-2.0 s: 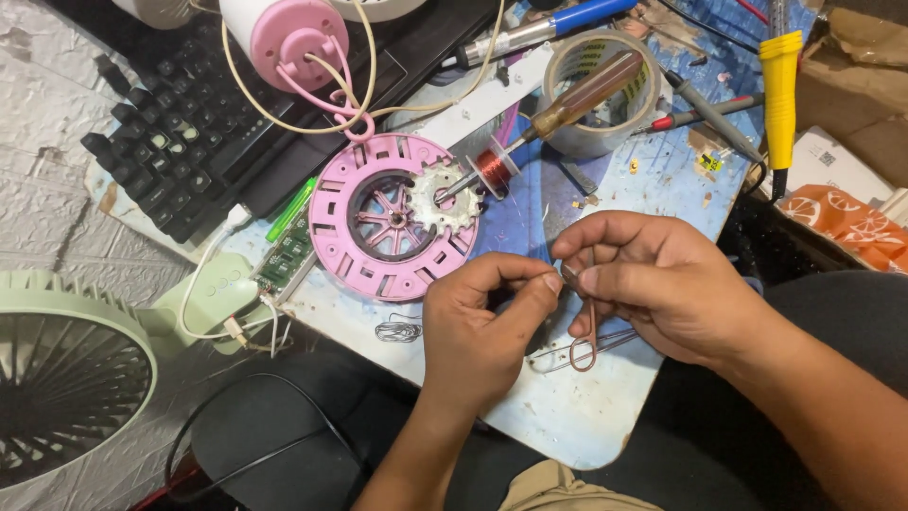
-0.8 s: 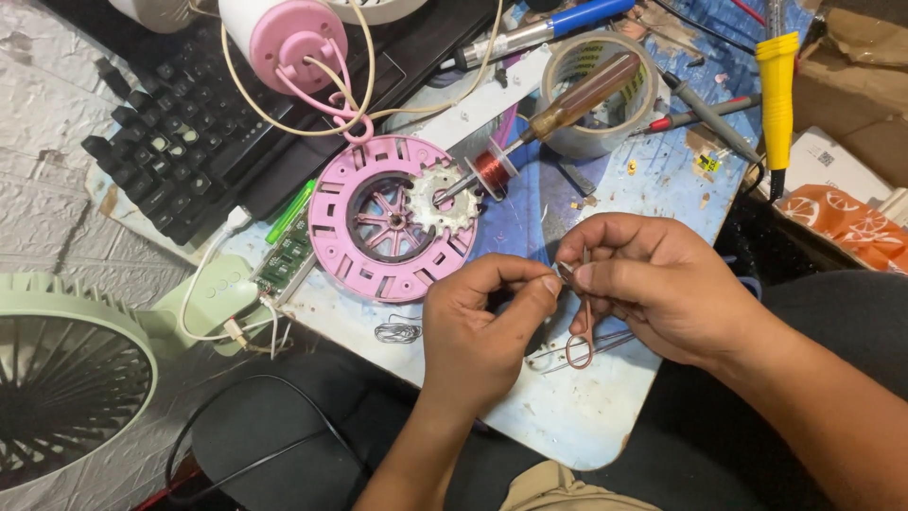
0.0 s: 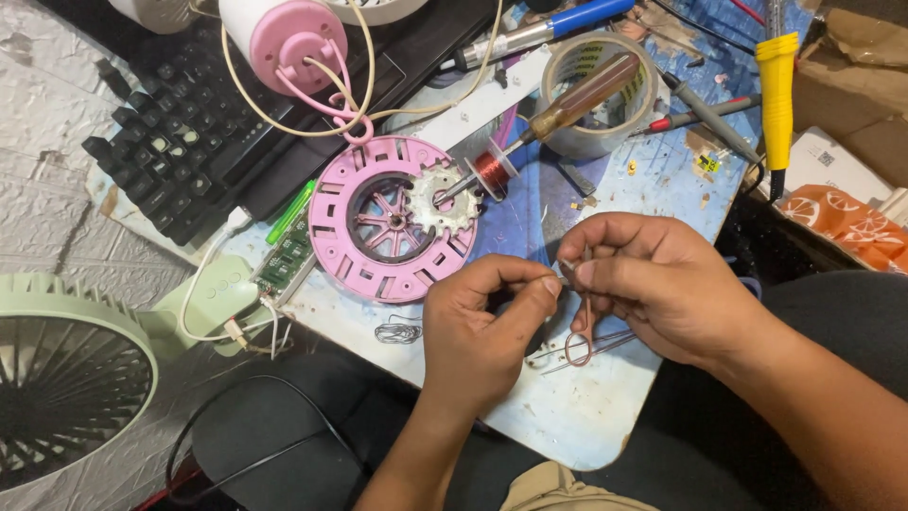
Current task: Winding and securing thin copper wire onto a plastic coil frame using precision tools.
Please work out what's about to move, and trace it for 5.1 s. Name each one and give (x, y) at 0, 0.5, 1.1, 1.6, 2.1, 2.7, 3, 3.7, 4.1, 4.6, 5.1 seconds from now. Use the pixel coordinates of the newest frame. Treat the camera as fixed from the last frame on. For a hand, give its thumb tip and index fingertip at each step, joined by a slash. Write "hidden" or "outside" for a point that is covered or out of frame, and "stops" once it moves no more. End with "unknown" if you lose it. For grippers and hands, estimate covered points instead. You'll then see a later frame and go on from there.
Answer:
small rose-gold scissors: (586, 311) (584, 314) (599, 237) (601, 233) stops
left hand: (550, 282)/(552, 280) (551, 279)/(551, 279) (553, 282)/(555, 281) (549, 295)/(556, 290) (550, 294)/(553, 293) (548, 294)/(554, 293) (546, 290)/(555, 287) (551, 287)/(553, 285) (549, 283)/(553, 284) (540, 284)/(547, 299) (540, 277)/(547, 288)
right hand: (575, 280)/(564, 261) (572, 283)/(560, 266) (608, 253)/(615, 200) (581, 268)/(575, 244) (567, 297)/(555, 276) (569, 285)/(567, 284) (594, 260)/(581, 283) (572, 280)/(571, 275) (571, 277)/(569, 273) (657, 222)/(655, 218) (597, 367)/(592, 329)

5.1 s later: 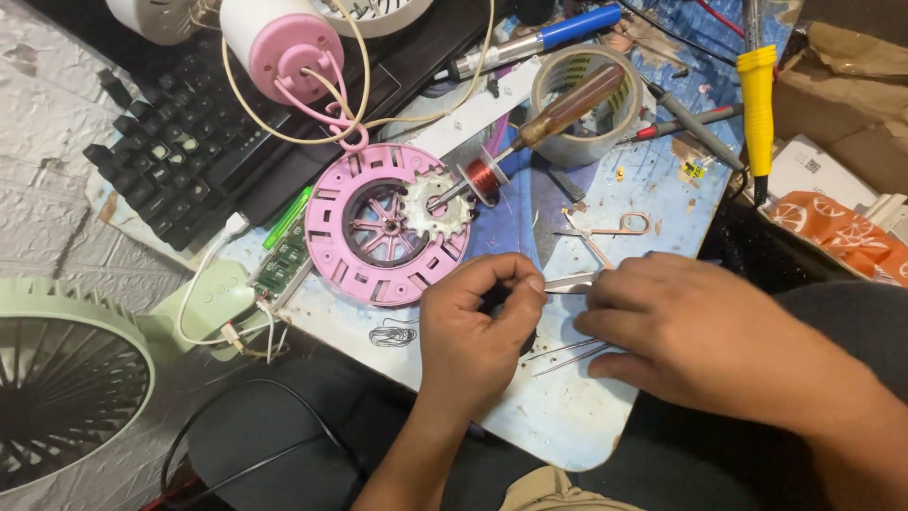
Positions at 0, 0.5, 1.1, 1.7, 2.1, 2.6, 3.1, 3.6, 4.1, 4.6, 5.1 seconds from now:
metal tweezers: (576, 352) (570, 319) (563, 281) (557, 284) (560, 285) (559, 286) (559, 288) (551, 288) stops
right hand: (589, 371)/(584, 333) (599, 328)/(590, 304) (593, 283)/(582, 257) (590, 284)/(579, 265) (591, 284)/(578, 265) (590, 280)/(577, 260) (594, 279)/(581, 259) (588, 269)/(572, 253) (584, 274)/(565, 257) (582, 278)/(563, 260) (581, 279)/(568, 264)

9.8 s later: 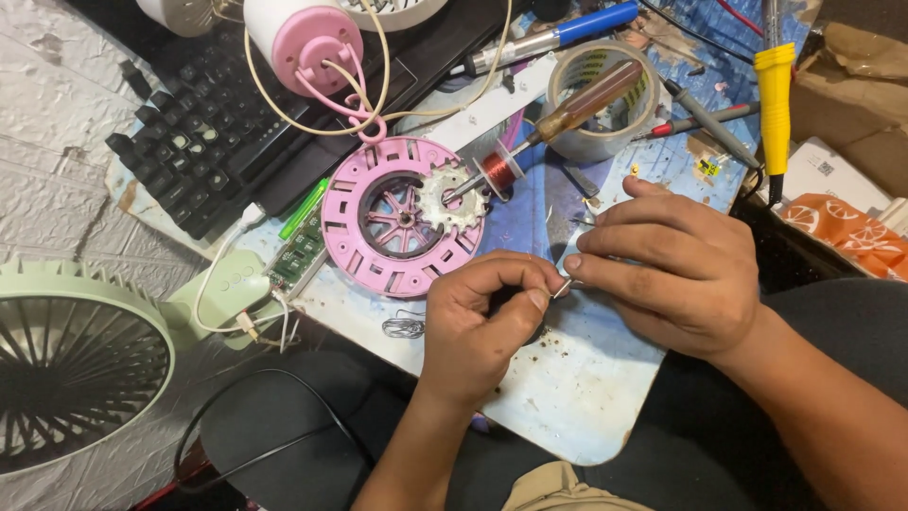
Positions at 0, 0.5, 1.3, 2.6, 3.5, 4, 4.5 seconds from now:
metal tweezers: (566, 285) (565, 285) (574, 278) (611, 286) (641, 286) (639, 313) (653, 287)
right hand: (592, 280)/(570, 265) (591, 280)/(569, 266) (593, 278)/(572, 253) (584, 273)/(586, 289) (600, 281)/(577, 262) (581, 287)/(572, 271) (602, 282)/(585, 273)

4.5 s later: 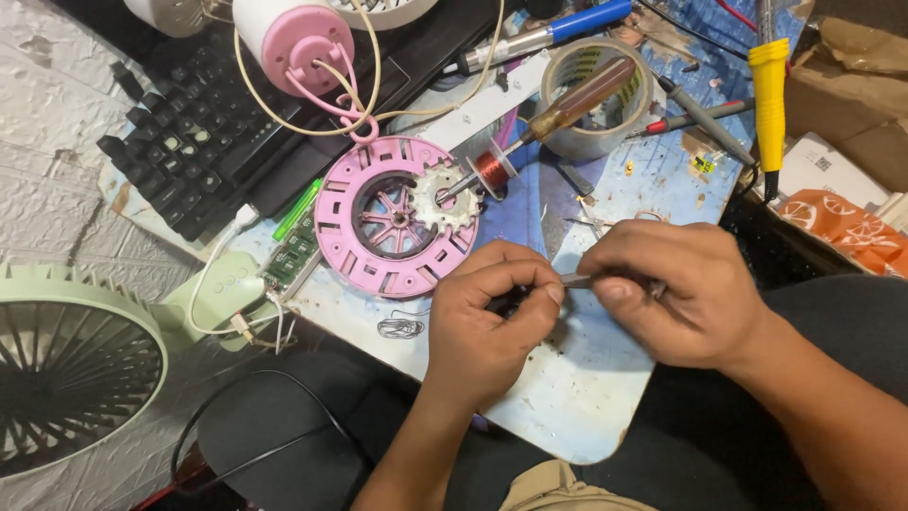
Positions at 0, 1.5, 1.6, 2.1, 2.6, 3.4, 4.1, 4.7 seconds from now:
metal tweezers: (654, 291) (638, 311) (643, 298) (660, 320) (650, 316) (659, 297) (660, 305) (641, 307)
right hand: (602, 286)/(585, 277) (581, 293)/(574, 284) (584, 296)/(578, 280) (590, 302)/(582, 285) (580, 300)/(577, 281) (601, 292)/(588, 270) (608, 294)/(584, 274) (590, 286)/(587, 283)

